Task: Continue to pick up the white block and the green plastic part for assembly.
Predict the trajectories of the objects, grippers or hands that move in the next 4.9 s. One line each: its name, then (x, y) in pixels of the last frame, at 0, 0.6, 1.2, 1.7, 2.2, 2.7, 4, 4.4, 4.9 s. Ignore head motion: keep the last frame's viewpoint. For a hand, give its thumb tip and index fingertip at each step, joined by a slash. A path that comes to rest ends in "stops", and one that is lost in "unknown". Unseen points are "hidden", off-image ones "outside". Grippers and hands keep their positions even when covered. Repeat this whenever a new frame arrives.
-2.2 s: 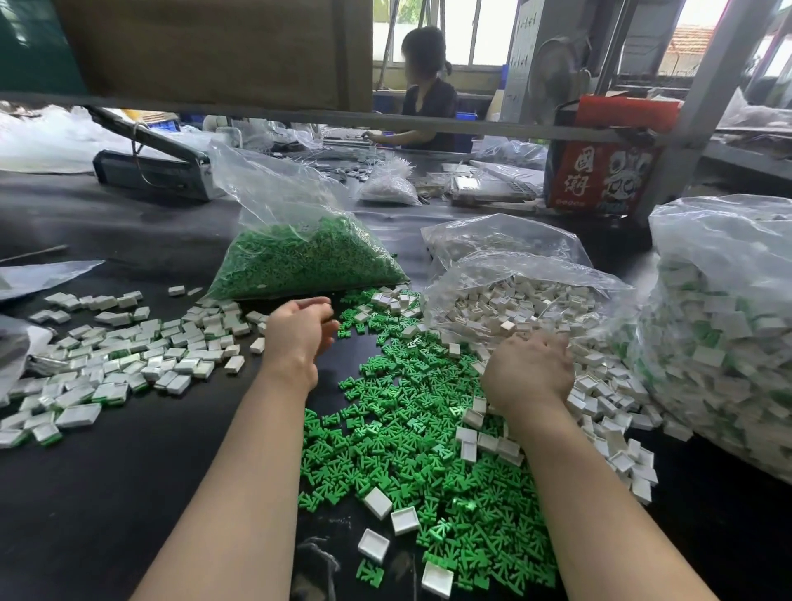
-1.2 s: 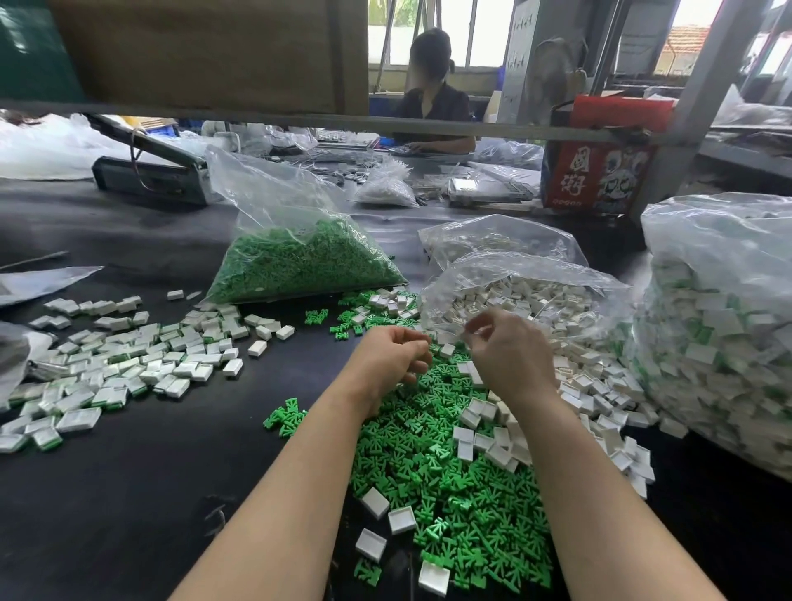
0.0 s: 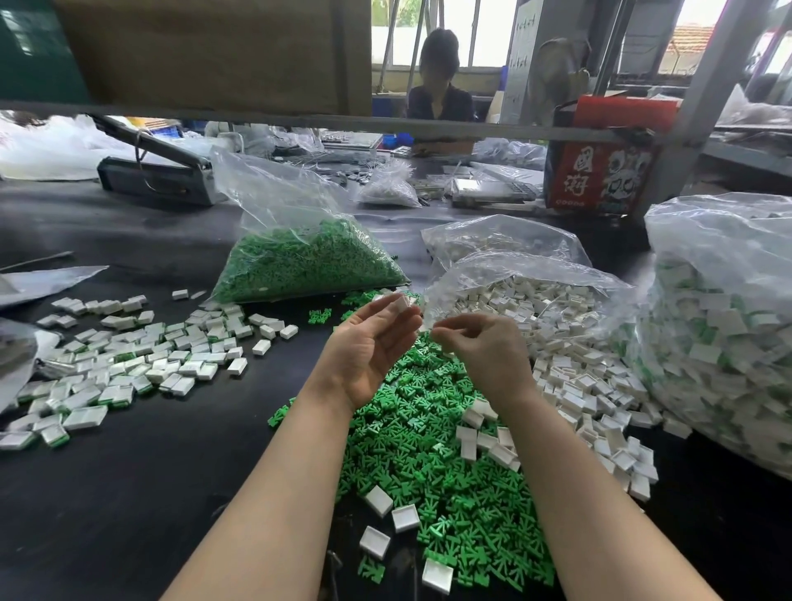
small white plastic block: (407, 301) (418, 308) (425, 310) (429, 312) (426, 309) (427, 311) (426, 327) (426, 323) (428, 320)
small green plastic clip: (432, 330) (443, 306) (440, 310) (437, 312) (436, 311) (433, 312) (430, 330) (429, 326) (431, 322)
left hand: (399, 306)/(406, 298) (416, 309)/(419, 305) (420, 316)/(421, 303) (440, 320)/(441, 316) (424, 315)/(422, 305) (428, 318)/(428, 307) (426, 335)/(427, 327) (429, 325)/(431, 319) (429, 323)/(430, 319)
right hand: (432, 332)/(434, 327) (452, 310)/(448, 304) (442, 319)/(449, 307) (438, 318)/(437, 309) (440, 312)/(440, 301) (436, 315)/(439, 305) (431, 327)/(433, 354) (431, 322)/(431, 350) (434, 313)/(422, 334)

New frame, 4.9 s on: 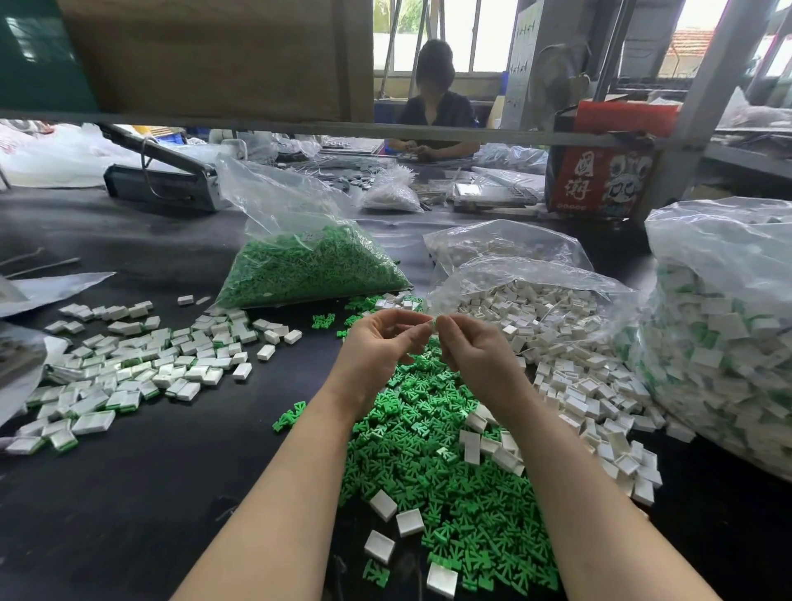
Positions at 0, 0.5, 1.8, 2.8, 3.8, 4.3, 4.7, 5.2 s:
left hand: (432, 327)/(433, 324) (427, 330)/(430, 353) (430, 332)/(438, 354) (432, 319)/(444, 315) (434, 328)/(444, 332) (433, 327)/(436, 337) (429, 328)/(428, 336) (435, 323)/(439, 328)
right hand: (437, 318)/(425, 339) (442, 326)/(440, 351) (433, 330)/(432, 356) (441, 308)/(408, 332) (425, 325)/(396, 343) (427, 318)/(414, 353) (426, 322)/(414, 357) (440, 306)/(430, 353)

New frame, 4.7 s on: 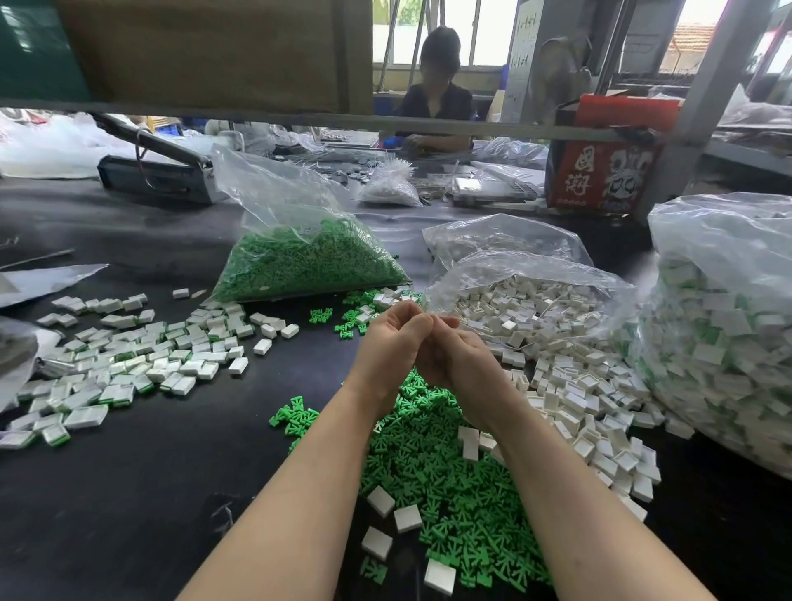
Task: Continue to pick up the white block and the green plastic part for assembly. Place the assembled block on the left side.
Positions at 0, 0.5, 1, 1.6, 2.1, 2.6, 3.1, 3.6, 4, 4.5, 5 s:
small white plastic block: hidden hidden (431, 312) (430, 309) (430, 314) (427, 324) hidden hidden hidden (245, 332) (245, 332)
small green plastic clip: hidden hidden (432, 307) (430, 305) (432, 310) (428, 327) hidden hidden hidden hidden hidden
left hand: (428, 323)/(427, 331) (434, 318)/(438, 323) (431, 311)/(435, 310) (431, 310)/(436, 302) (427, 311)/(435, 303) (422, 323)/(430, 316) (423, 336)/(438, 333) (384, 332)/(386, 327) (285, 324)/(293, 313) (302, 304)/(309, 298) (433, 324)/(437, 343)
right hand: (425, 317)/(413, 353) (439, 301)/(429, 348) (454, 296)/(439, 347) (436, 303)/(423, 325) (436, 307)/(430, 329) (432, 331)/(429, 329) (430, 348)/(434, 354) (458, 336)/(454, 343) (514, 342)/(519, 340) (522, 354)/(524, 352) (435, 327)/(434, 318)

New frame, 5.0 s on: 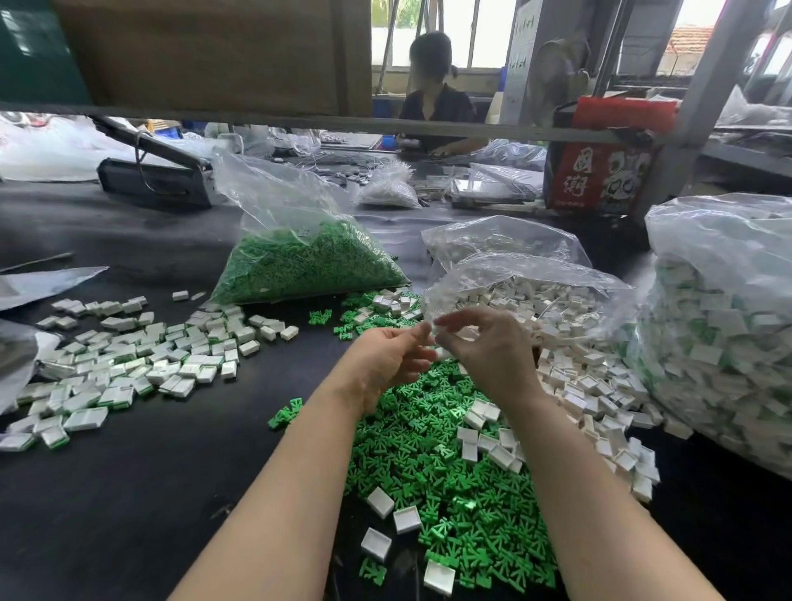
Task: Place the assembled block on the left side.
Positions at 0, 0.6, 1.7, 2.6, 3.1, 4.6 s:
small white plastic block: (438, 330) (419, 319) (425, 313) (424, 321) (426, 330) (416, 329)
small green plastic clip: hidden hidden (438, 312) (430, 323) (428, 333) (417, 331)
left hand: (432, 326)/(436, 344) (427, 327)/(429, 311) (430, 318)/(429, 316) (423, 323)/(424, 324) (418, 327)/(416, 351) (409, 327)/(401, 351)
right hand: (434, 328)/(433, 319) (428, 373)/(429, 372) (443, 314)/(443, 303) (439, 321)/(437, 349) (433, 332)/(441, 354) (419, 327)/(424, 349)

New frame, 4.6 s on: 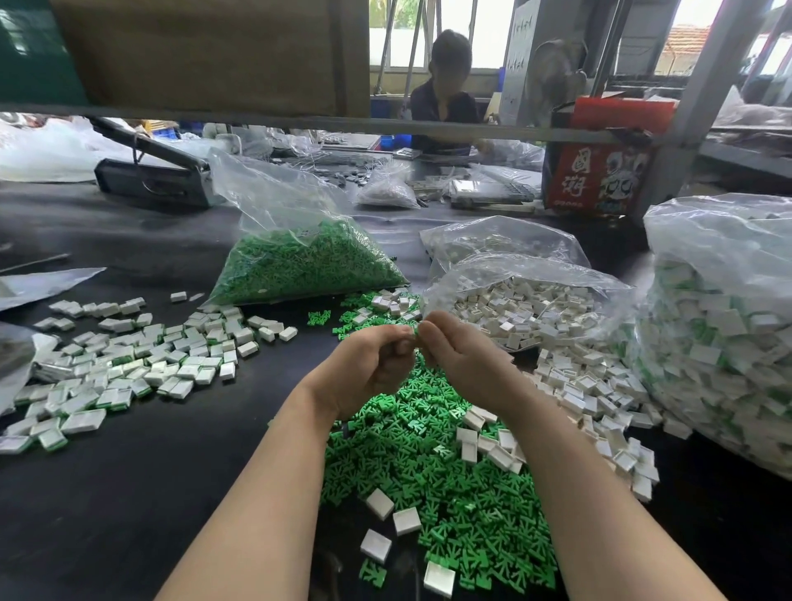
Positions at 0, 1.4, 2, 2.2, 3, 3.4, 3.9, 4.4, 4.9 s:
small white plastic block: (415, 330) (431, 323) (434, 325) (432, 328) (427, 330) (427, 315) (431, 314) (435, 318) (427, 315)
small green plastic clip: (416, 332) (434, 326) (435, 328) (435, 326) (431, 320) (429, 316) (434, 318) (438, 319) (427, 318)
left hand: (408, 327)/(400, 351) (427, 322)/(442, 340) (430, 328)/(448, 343) (431, 328)/(446, 347) (433, 333)/(442, 352) (433, 324)/(433, 311) (435, 320)/(439, 318) (432, 321)/(436, 317) (425, 320)/(429, 320)
right hand: (418, 327)/(423, 350) (434, 302)/(434, 340) (437, 305)/(432, 345) (437, 311)/(429, 348) (433, 318)/(433, 347) (458, 296)/(431, 345) (435, 305)/(395, 322) (437, 304)/(397, 325) (430, 310)/(392, 330)

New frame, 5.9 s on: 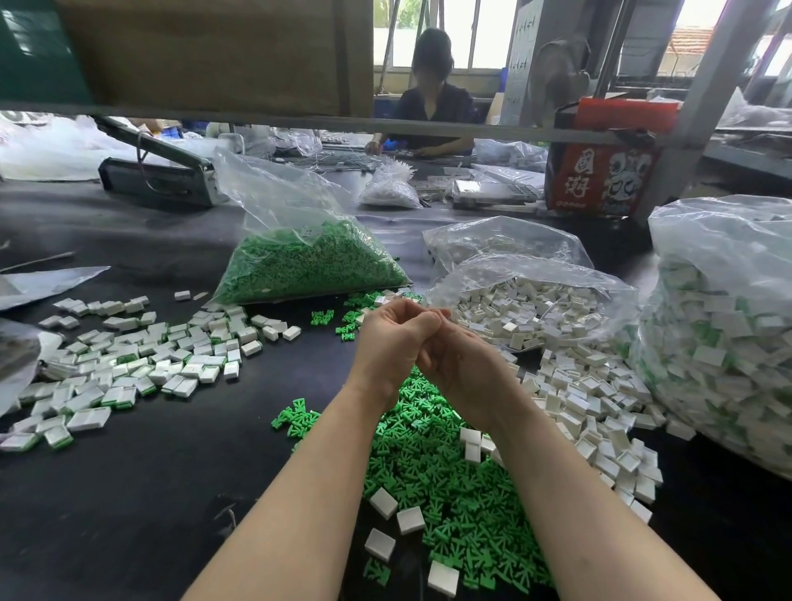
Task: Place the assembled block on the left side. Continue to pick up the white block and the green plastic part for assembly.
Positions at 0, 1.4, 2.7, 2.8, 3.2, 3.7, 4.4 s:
small white plastic block: hidden (418, 306) (270, 343) stops
small green plastic clip: hidden (416, 302) (269, 348) stops
small white plastic block: hidden hidden (444, 353) (429, 347) (409, 326) (420, 323) (407, 313)
left hand: (434, 324)/(432, 329) (419, 306)/(408, 301) (415, 336)/(419, 337) (420, 331)/(428, 345) (413, 334)/(409, 327) (422, 333)/(422, 316) (411, 321)/(409, 306)
right hand: (427, 318)/(400, 321) (439, 311)/(424, 343) (447, 351)/(446, 347) (430, 347)/(436, 344) (413, 374)/(421, 356) (404, 389)/(406, 363) (432, 334)/(431, 336)

